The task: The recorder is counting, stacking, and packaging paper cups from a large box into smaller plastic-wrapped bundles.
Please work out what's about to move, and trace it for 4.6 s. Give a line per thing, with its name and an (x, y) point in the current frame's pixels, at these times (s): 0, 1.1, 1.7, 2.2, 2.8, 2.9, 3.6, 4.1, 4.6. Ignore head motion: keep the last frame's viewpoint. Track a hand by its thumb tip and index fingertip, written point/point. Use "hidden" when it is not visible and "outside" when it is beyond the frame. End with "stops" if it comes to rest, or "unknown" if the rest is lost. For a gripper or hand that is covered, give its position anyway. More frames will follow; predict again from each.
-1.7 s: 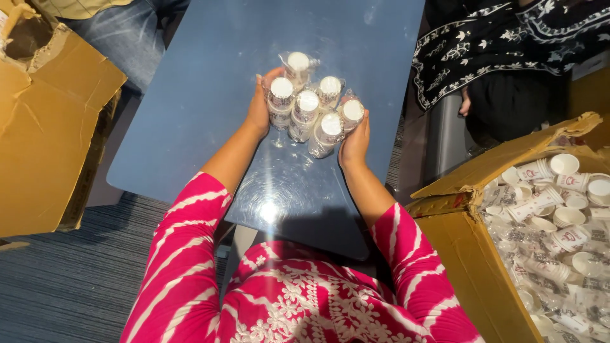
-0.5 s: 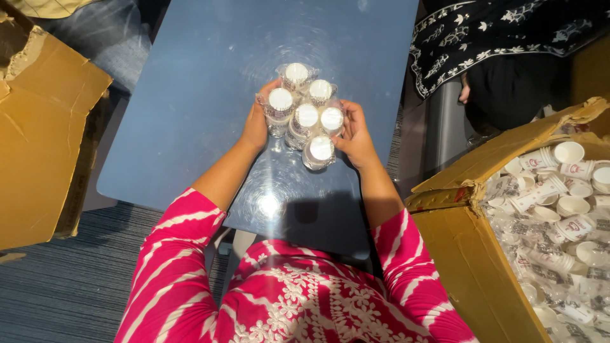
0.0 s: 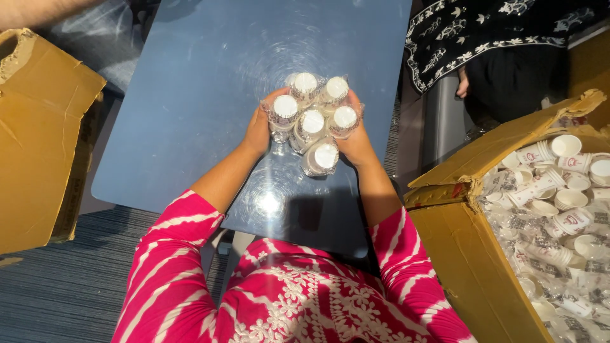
bunch of six plastic-wrapped cup stacks: (314, 119) (315, 121) (314, 121) (315, 127) (325, 133) stops
heap of clear plastic wrappers: (553, 262) (553, 262) (553, 262) (553, 262) (553, 262) (553, 262) (553, 262) (553, 262) outside
left hand: (262, 99)/(288, 89) (250, 95)/(283, 79) (267, 100)/(291, 91) (258, 106)/(282, 87) (257, 112)/(272, 85) (249, 114)/(263, 86) (460, 253)/(478, 246) (453, 245)/(491, 224) (442, 236)/(481, 220)
right hand: (321, 136)/(344, 87) (371, 125)/(359, 84) (366, 108)/(346, 93) (350, 181)/(383, 115) (405, 162)/(435, 129) (481, 175)/(500, 159) (532, 214)/(537, 202) (511, 179)/(546, 151) (591, 268)/(606, 254)

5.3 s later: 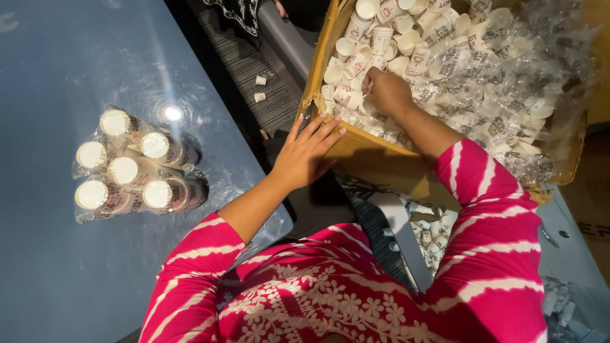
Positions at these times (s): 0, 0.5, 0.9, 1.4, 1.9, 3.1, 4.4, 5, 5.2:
stack of nested white paper cups: hidden (373, 86) (352, 84) (347, 85) (346, 88) (349, 104) (350, 97) stops
heap of clear plastic wrappers: (505, 86) (505, 86) (505, 86) (505, 86) (505, 86) (505, 86) (505, 86) (505, 86) (505, 68)
left hand: (331, 163)/(341, 129) (345, 138)/(344, 105) (366, 96)/(349, 61) (357, 94)/(341, 61) (357, 99)/(340, 65) (358, 119)/(347, 72) (360, 115)/(340, 61) (356, 114)/(343, 75) (356, 113)/(344, 73)
right hand: (369, 97)/(369, 83) (378, 86)/(389, 64) (366, 75)/(367, 56) (342, 102)/(335, 91) (385, 45)/(381, 44) (358, 67)/(365, 49) (375, 70)/(371, 55) (361, 101)/(347, 88) (426, 39)/(423, 30)

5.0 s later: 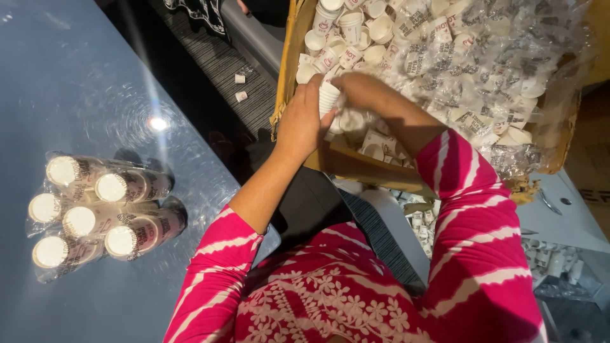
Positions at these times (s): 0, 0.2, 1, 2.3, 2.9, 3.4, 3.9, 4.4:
white printed paper cup: hidden hidden hidden hidden (344, 107) (346, 67) hidden hidden
white printed paper cup: hidden (347, 121) (347, 121) (347, 121) (347, 121) (347, 121) (347, 121) (350, 90)
heap of clear plastic wrappers: (496, 62) (484, 54) (489, 81) stops
right hand: (346, 97)/(330, 85) (407, 26)/(402, 16) (367, 113)/(371, 99) (356, 98)/(352, 86) (341, 102)/(348, 101) (355, 57)/(352, 48) (342, 100)/(343, 90) (352, 93)/(349, 73)

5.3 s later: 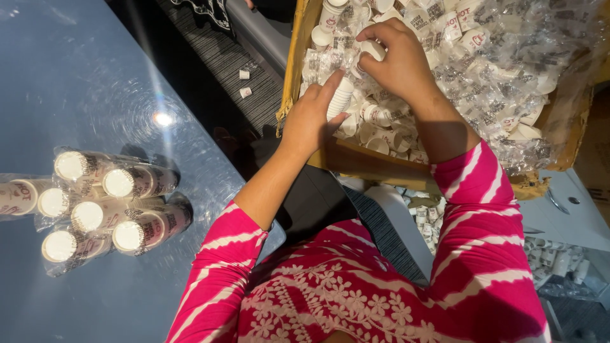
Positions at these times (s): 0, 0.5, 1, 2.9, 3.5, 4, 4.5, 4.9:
heap of clear plastic wrappers: (500, 76) (500, 76) (500, 76) (496, 80) (412, 79) (412, 70) stops
left hand: (346, 118)/(341, 68) (343, 107)/(325, 64) (346, 112)/(321, 59) (345, 120)/(343, 70) (344, 121)/(343, 75) (341, 122)/(341, 76) (338, 117)/(333, 70) (342, 121)/(336, 71)
right hand: (364, 57)/(361, 38) (337, 67)/(330, 60) (357, 52)/(357, 39) (500, 28)/(529, 10) (373, 74)/(385, 52) (400, 32)/(398, 22) unknown

